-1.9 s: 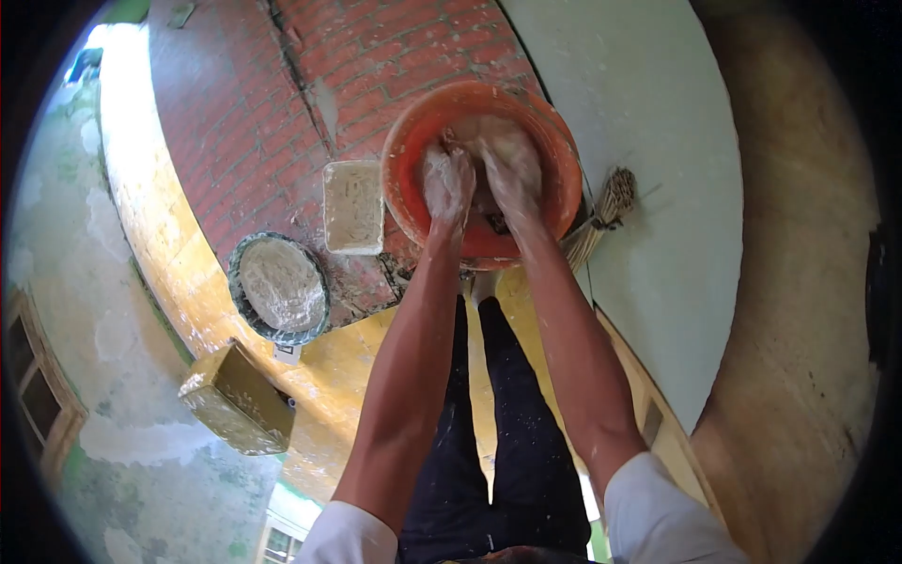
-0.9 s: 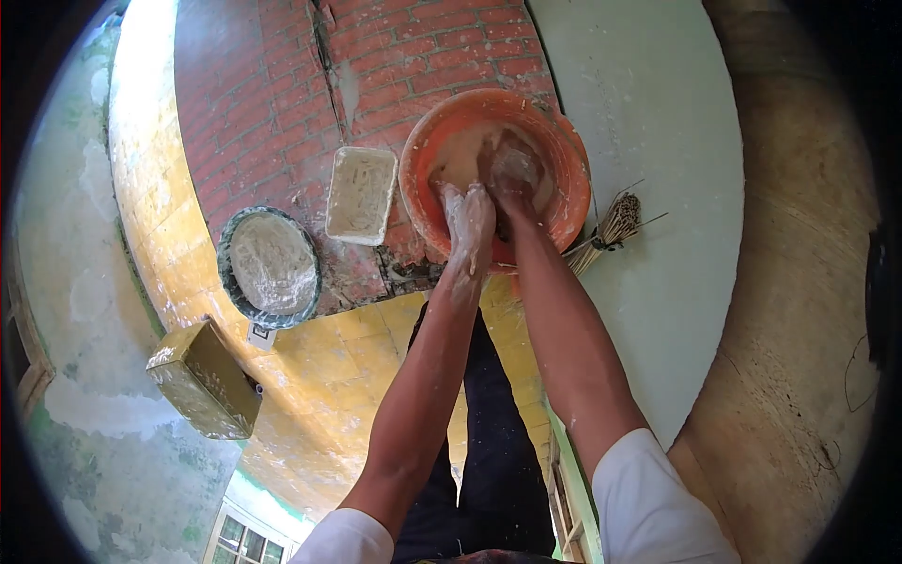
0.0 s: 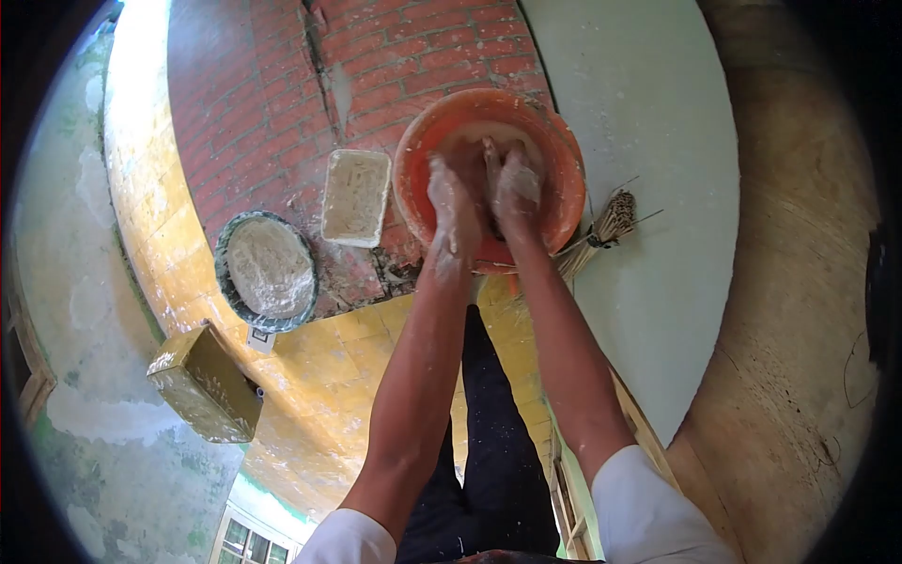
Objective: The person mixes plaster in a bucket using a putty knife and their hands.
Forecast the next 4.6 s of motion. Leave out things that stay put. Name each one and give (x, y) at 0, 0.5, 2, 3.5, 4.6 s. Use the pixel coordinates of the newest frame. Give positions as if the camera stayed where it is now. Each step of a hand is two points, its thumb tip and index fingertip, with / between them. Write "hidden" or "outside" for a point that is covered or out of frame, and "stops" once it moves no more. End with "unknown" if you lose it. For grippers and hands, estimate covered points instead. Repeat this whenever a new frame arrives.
red flat plastic scraper: (472, 169) hidden (491, 187) hidden (489, 159)
left hand: (445, 151)/(469, 142) (484, 171)/(478, 176) (469, 180)/(458, 172) (483, 169)/(463, 153) (496, 171)/(464, 152)
right hand: (490, 143)/(510, 148) (506, 163)/(512, 161) (518, 160)/(514, 161) (494, 163)/(503, 163) (493, 158)/(507, 146)

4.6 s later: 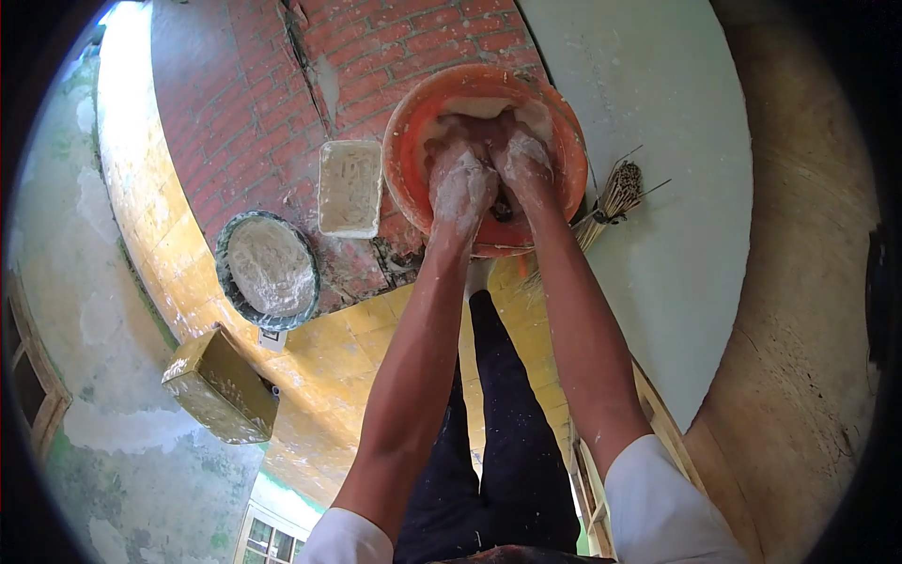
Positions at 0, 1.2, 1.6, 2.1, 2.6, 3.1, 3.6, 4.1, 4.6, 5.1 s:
red flat plastic scraper: (483, 138) (516, 147) (494, 148) (493, 147) (492, 146) (470, 167) (444, 191) (481, 176) (282, 133) (299, 133)
black-handled putty knife: (502, 209) (502, 209) (502, 209) (502, 209) (502, 209) (502, 209) (502, 209) (502, 209) (502, 209) (489, 181)
left hand: (490, 149)/(456, 132) (450, 161)/(426, 108) (459, 166)/(422, 131) (479, 147)/(456, 137) (461, 145)/(463, 140) (459, 154)/(468, 139) (408, 180)/(418, 173) (431, 202)/(433, 178) (249, 157)/(249, 146) (332, 179)/(317, 172)
right hand: (488, 137)/(502, 124) (525, 164)/(519, 137) (499, 155)/(509, 149) (486, 130)/(496, 123) (538, 135)/(527, 131) (470, 165)/(470, 128) (502, 126)/(503, 124) (535, 151)/(550, 115) (506, 178)/(512, 157) (479, 178)/(494, 153)

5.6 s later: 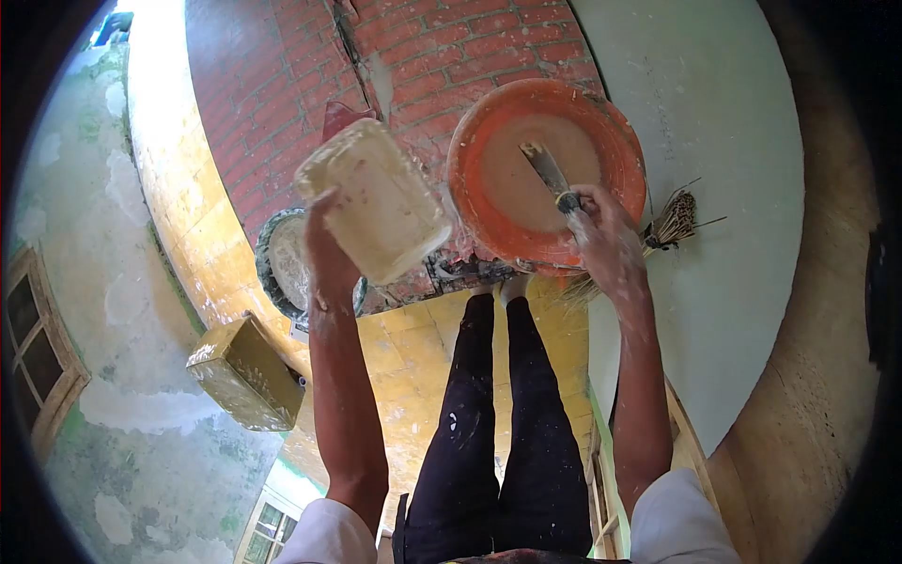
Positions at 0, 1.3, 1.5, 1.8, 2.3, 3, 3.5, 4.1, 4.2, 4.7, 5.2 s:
white rectangular plastic tub: (375, 200) (528, 210) (512, 202) (521, 216) (514, 235) (501, 218) (478, 218) (473, 233) (469, 231) (494, 234) (473, 214)
black-handled putty knife: (554, 180) (580, 229) (562, 221) (560, 187) (523, 189) (519, 223) (515, 226) (507, 228) (476, 205) (519, 224) (518, 253)
left hand: (327, 192)/(348, 170) (520, 202)/(520, 182) (504, 192)/(509, 177) (507, 198)/(512, 184) (438, 158)/(516, 161) (436, 172)/(486, 149) (382, 179)/(431, 145) (394, 190)/(449, 168) (394, 187)/(454, 165) (393, 171)/(486, 152) (388, 182)/(453, 169)
right hand: (570, 211)/(576, 200) (591, 274)/(599, 219) (585, 275)/(588, 222) (585, 243)/(586, 190) (571, 238)/(544, 188) (540, 255)/(541, 210) (544, 267)/(536, 214) (528, 269)/(521, 208) (520, 271)/(515, 210) (530, 292)/(528, 237) (549, 316)/(524, 256)

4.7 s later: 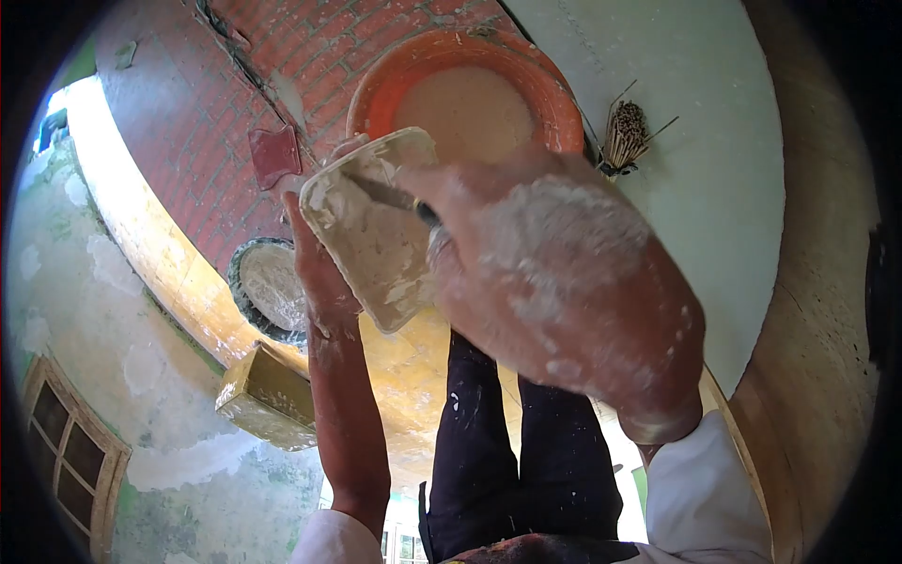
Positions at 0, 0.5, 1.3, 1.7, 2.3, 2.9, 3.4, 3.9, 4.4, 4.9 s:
white rectangular plastic tub: (374, 226) (370, 205) (377, 215) (381, 222) (348, 202) (352, 188) (359, 213) (384, 179) (379, 140) (389, 115)
black-handled putty knife: (406, 203) (393, 241) (392, 263) (414, 308) (448, 288) (445, 312) (465, 272) (420, 265) (477, 190) (493, 168)
left hand: (269, 198)/(346, 143) (285, 203)/(343, 165) unknown
right hand: (434, 274)/(410, 217) (437, 304)/(381, 247) (472, 335)/(416, 274) (508, 332)/(450, 298) (524, 316)/(465, 282) (472, 349)/(426, 294) (489, 322)/(463, 256) (487, 303)/(438, 257) (525, 222)/(490, 187) (535, 209)/(510, 181)

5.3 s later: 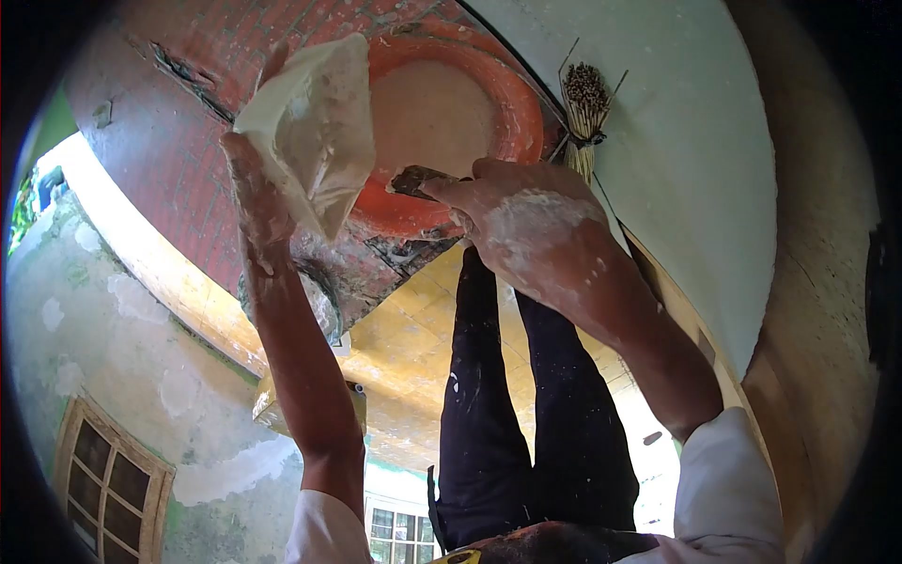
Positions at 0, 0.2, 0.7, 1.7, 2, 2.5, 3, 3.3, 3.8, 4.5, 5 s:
white rectangular plastic tub: (311, 133) (317, 125) (285, 176) (423, 141) (427, 130) (412, 118) (384, 119) (396, 128) (409, 122) (420, 141) (440, 138)
black-handled putty knife: (420, 182) (373, 210) (442, 109) hidden hidden hidden hidden hidden hidden hidden hidden
left hand: (209, 134)/(280, 76) (205, 144)/(267, 71) (198, 226)/(219, 171) (399, 128)/(402, 118) (407, 125)/(397, 118) (425, 186)/(390, 136) (387, 172)/(348, 123) (383, 138)/(367, 124) (388, 127)/(385, 128) (356, 153)/(354, 120) (450, 161)/(439, 127)
right hand: (468, 216)/(436, 188) (440, 232)/(395, 201) (468, 131)/(466, 113) (446, 133)/(449, 96) (437, 106)/(431, 84) (453, 80)/(458, 78) (416, 90)/(409, 79) (410, 90)/(398, 62) (431, 98)/(430, 86) (451, 120)/(455, 102) (461, 132)/(463, 111)

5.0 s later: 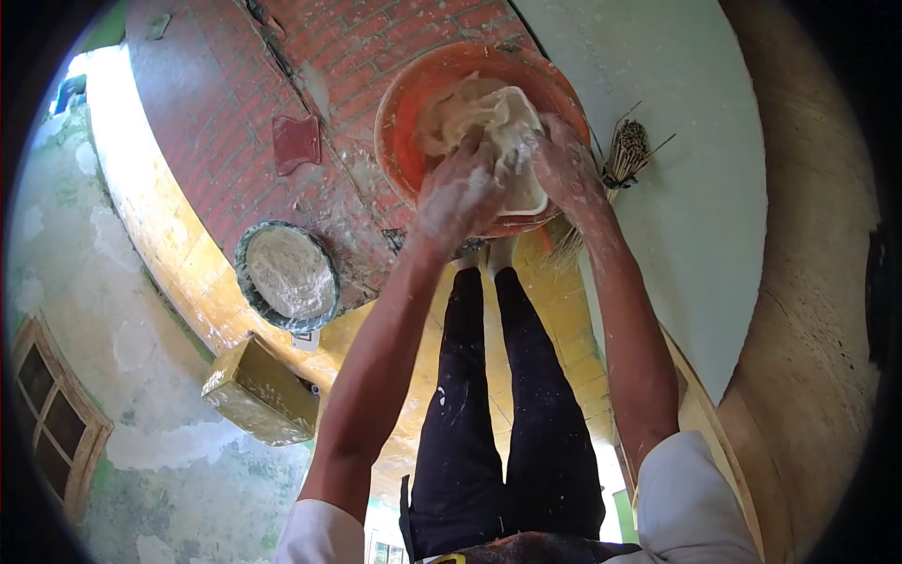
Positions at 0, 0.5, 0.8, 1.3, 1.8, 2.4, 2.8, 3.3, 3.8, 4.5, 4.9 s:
white rectangular plastic tub: (505, 148) (506, 139) (493, 130) (470, 144) (522, 127) (526, 155) (527, 170) (520, 153) (507, 156) (492, 136) (467, 104)
left hand: (506, 171)/(501, 140) (525, 205)/(518, 205) (525, 195)/(536, 175) (429, 88)/(467, 91) (541, 215)/(520, 172) (501, 223)/(509, 151) (507, 199)/(504, 143) (499, 176)/(501, 136) (490, 137)/(480, 119) (461, 130)/(446, 95) (454, 124)/(434, 95)
right hand: (525, 148)/(530, 132) (533, 134)/(539, 125) (533, 122)/(536, 129) (467, 170)/(496, 104) (565, 98)/(532, 91) (576, 113)/(527, 106) (565, 125)/(522, 123) (542, 118)/(506, 121) (531, 127)/(508, 133) (542, 147)/(540, 125) (495, 137)/(493, 116)

